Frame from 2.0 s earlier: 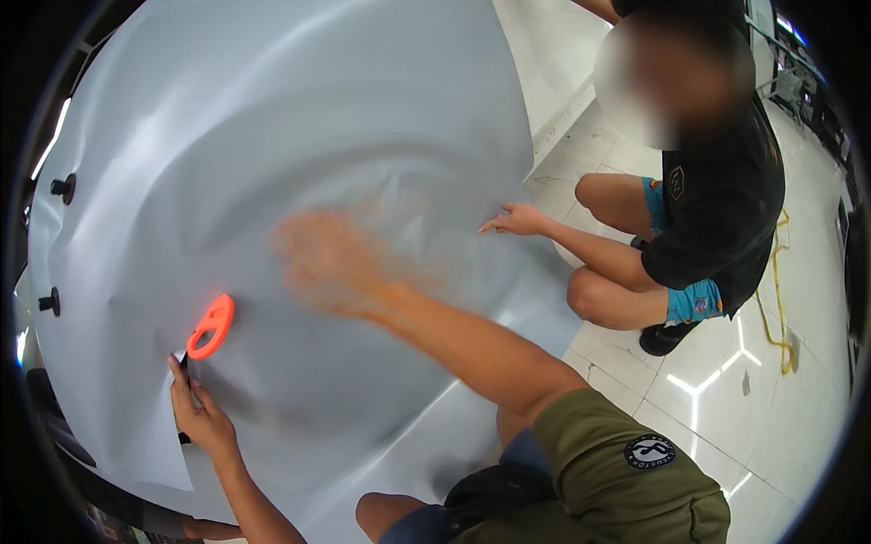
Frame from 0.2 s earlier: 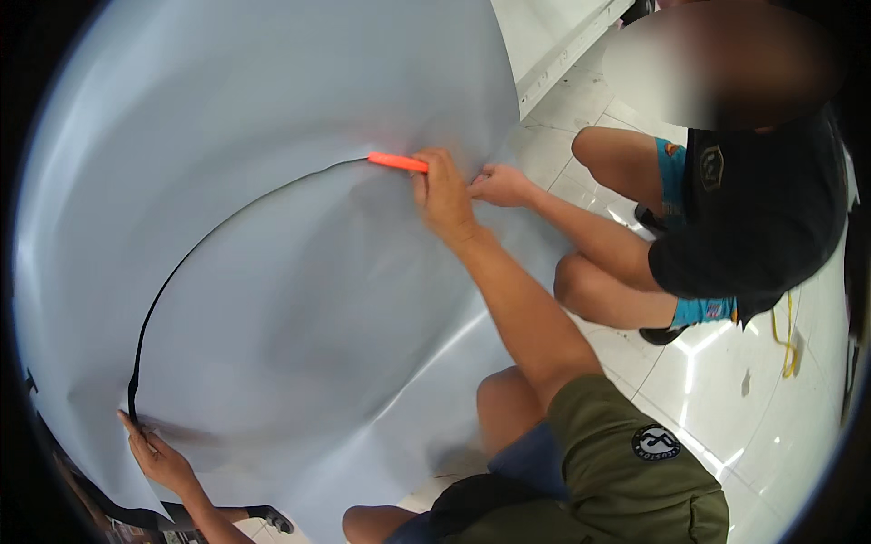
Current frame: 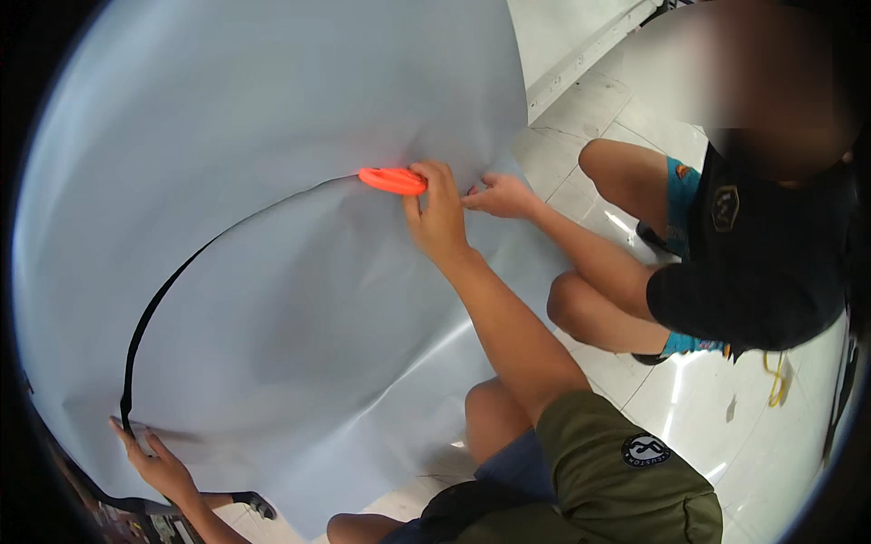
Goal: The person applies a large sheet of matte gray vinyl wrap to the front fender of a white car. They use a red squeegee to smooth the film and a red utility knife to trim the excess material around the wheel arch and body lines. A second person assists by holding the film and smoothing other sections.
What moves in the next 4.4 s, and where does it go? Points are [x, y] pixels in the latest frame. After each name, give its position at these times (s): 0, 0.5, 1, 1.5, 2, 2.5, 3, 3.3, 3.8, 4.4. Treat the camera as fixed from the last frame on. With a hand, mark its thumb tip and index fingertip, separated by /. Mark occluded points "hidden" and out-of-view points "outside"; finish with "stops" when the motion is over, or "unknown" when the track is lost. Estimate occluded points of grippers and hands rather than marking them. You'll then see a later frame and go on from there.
orange-red film cutter: [392, 180] [397, 190] [397, 190] [397, 190] [354, 272] [397, 259] [440, 267] [448, 260] [473, 254] [465, 244]
large gray vinyl wrap sheet: [320, 333] [320, 333] [353, 356] [376, 366] [359, 392] [310, 403] [338, 421] [326, 424] [323, 452] [324, 467]
left hand: [140, 437]/[111, 422] [288, 258]/[284, 211] [342, 254]/[325, 225] [304, 288]/[302, 275] [295, 361]/[293, 363] [288, 352]/[288, 349] [380, 444]/[376, 431] [368, 434]/[352, 416] [381, 459]/[363, 442] [391, 466]/[372, 448]
right hand: [410, 191]/[418, 168] [436, 234]/[447, 205] [445, 237]/[446, 210] [442, 256]/[443, 242] [365, 273]/[361, 259] [394, 269]/[395, 263] [492, 277]/[492, 261] [607, 282]/[611, 263] [644, 295]/[648, 276] [635, 308]/[640, 292]

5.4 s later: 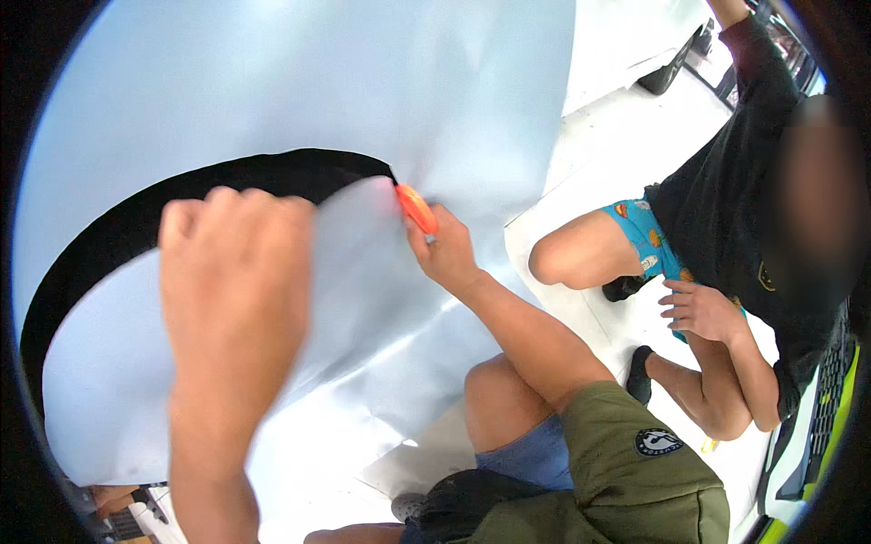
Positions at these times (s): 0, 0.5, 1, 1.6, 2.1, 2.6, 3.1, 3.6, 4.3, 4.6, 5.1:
orange-red film cutter: [416, 208] [395, 233] [394, 252] [402, 263] [404, 272] [405, 276] [540, 167] [426, 259] outside outside outside
large gray vinyl wrap sheet: [333, 340] [360, 294] [356, 256] [316, 315] [315, 325] [317, 327] [315, 350] [221, 391] hidden hidden hidden
left hand: [301, 242]/[299, 237] [252, 199]/[246, 198] [360, 308]/[368, 274] [409, 251]/[399, 248] [403, 247]/[394, 258] [401, 250]/[395, 262] [427, 242]/[421, 265] [208, 282]/[206, 215] unknown
right hand: [416, 223]/[419, 218] [398, 243]/[406, 242] [408, 256]/[414, 250] [428, 255]/[426, 253] [427, 255]/[426, 252] [431, 260]/[429, 256] [551, 179]/[553, 177] [442, 283]/[427, 268] outside unknown

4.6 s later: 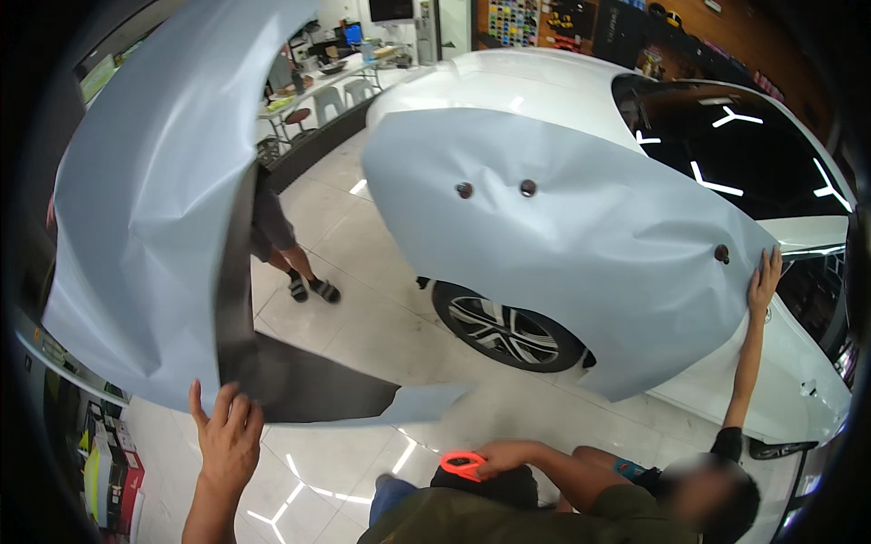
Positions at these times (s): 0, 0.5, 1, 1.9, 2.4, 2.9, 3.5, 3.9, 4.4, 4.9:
orange-red film cutter: [463, 465] [409, 464] [415, 322] stops
large gray vinyl wrap sheet: [177, 245] [130, 250] [178, 257] [219, 206] [209, 168] [206, 212] [210, 296] [239, 362] [299, 371] [374, 388]
black wrap magnet with green base: [528, 188] [528, 188] [528, 188] [501, 200] [573, 140] [583, 144] [598, 151] stops
black wrap magnet with green base: [464, 190] [464, 190] [464, 190] [489, 198] [569, 138] [567, 129] stops
left hand: [255, 422]/[256, 412] [205, 425]/[205, 422] [189, 414]/[191, 411] [230, 343]/[229, 346] [252, 327]/[251, 331] [249, 307]/[249, 305] [365, 320]/[369, 309] [454, 422]/[463, 395] [196, 504]/[189, 501] [300, 499]/[286, 495]
right hand: [476, 475]/[478, 473] [415, 482]/[419, 475] [502, 326]/[514, 309] [501, 199]/[507, 201] [575, 131]/[578, 133] [595, 138]/[599, 137] [329, 370]/[373, 327] [470, 397]/[475, 373] [622, 335]/[613, 318] [635, 353]/[625, 347]

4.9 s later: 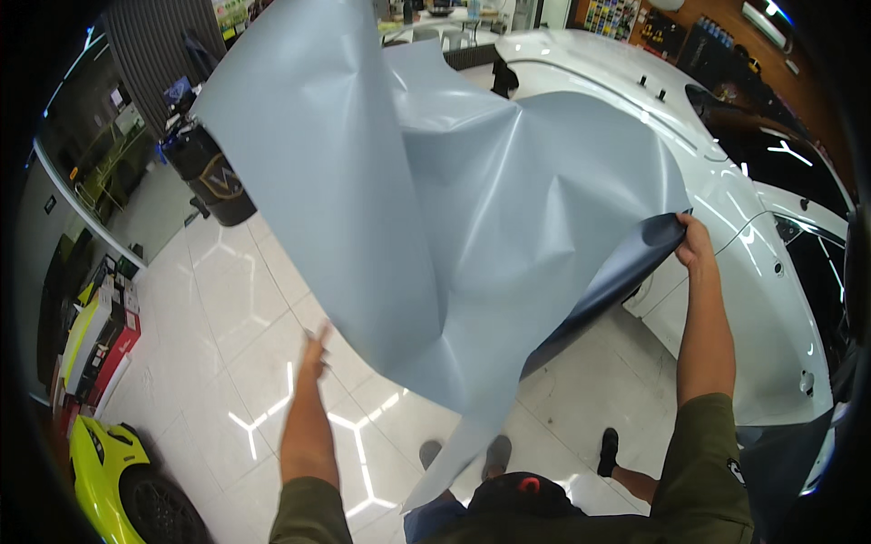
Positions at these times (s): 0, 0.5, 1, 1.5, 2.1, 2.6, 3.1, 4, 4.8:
large gray vinyl wrap sheet: [449, 218] [547, 284] [563, 307] [512, 340] [614, 299] [620, 294] [581, 318] [688, 301] [673, 270]
left hand: [328, 326]/[306, 332] [512, 486]/[514, 501] [513, 482]/[509, 477] [627, 527]/[629, 519] [622, 542]/[616, 534] [591, 506]/[571, 471] [476, 540]/[463, 512] [415, 530]/[402, 510] [562, 485]/[547, 481]
right hand: [677, 214]/[670, 211] [689, 215]/[683, 218] [688, 324]/[681, 313] outside/[579, 487] [639, 478]/[639, 475] [566, 520]/[569, 517] [629, 341]/[654, 318] [805, 219]/[798, 216] [780, 278]/[776, 275]

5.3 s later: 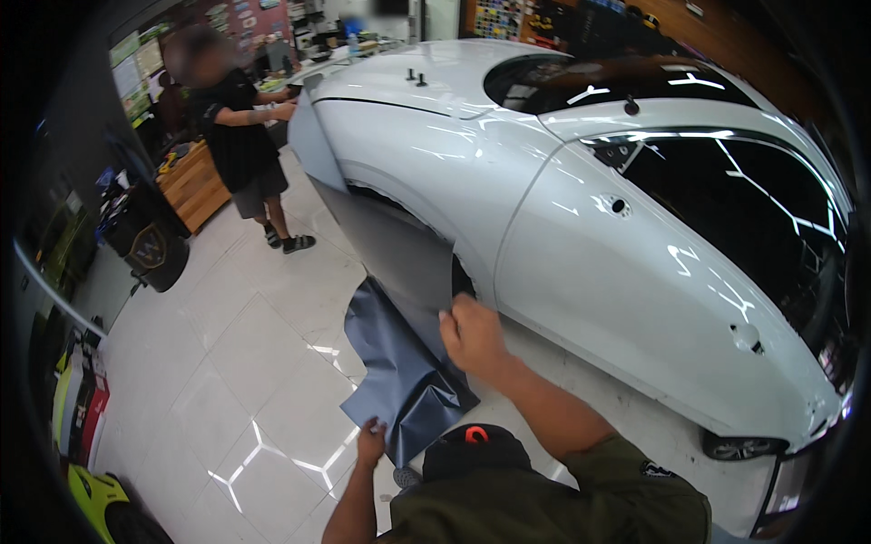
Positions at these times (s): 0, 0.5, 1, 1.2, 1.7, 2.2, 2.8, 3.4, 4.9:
large gray vinyl wrap sheet: [395, 279] [459, 205] [423, 201] [436, 192] [463, 181] [437, 171] [420, 167] [432, 146] [470, 148]
black wrap magnet with green base: [422, 82] [422, 82] [422, 82] [422, 82] [422, 82] [422, 82] [422, 82] [429, 79] [541, 109]
left hand: [383, 425]/[375, 419] [433, 247]/[416, 242] [455, 222]/[437, 211] [442, 189]/[422, 183] [461, 144]/[446, 129] [476, 152]/[468, 126] [473, 143]/[464, 117] [457, 154]/[451, 128] [449, 137]/[441, 111]
right hand: [447, 315]/[457, 320] [575, 222]/[579, 231] [553, 244]/[555, 246] [546, 254]/[550, 259] [561, 175]/[566, 185] [599, 179]/[608, 190] [619, 193]/[632, 201] [426, 86]/[430, 82] [543, 115]/[549, 99]

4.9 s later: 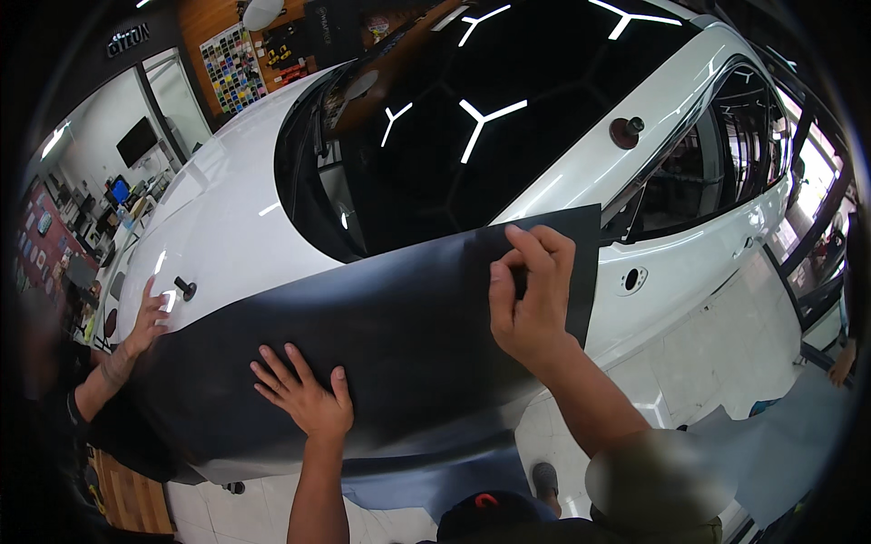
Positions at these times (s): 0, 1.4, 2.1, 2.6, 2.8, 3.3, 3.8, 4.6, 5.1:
large gray vinyl wrap sheet: [381, 360] [277, 404] [289, 393] [240, 420] [246, 420] [228, 425] [248, 404] [336, 412] [319, 468]
black wrap magnet with green base: [517, 276] [456, 353] stops
left hand: [337, 367]/[287, 342] [321, 423]/[286, 390] [238, 530]/[229, 520] [171, 424]/[152, 413] [165, 419]/[181, 426] [145, 414]/[137, 396] [198, 437]/[172, 419] [231, 443]/[204, 422] [294, 490]/[275, 460]
right hand: [502, 265]/[508, 233] [411, 390]/[400, 360] [365, 378]/[399, 342] [407, 366]/[457, 354] [421, 375]/[466, 361] [422, 379]/[468, 359] [368, 372]/[421, 357] outside outside

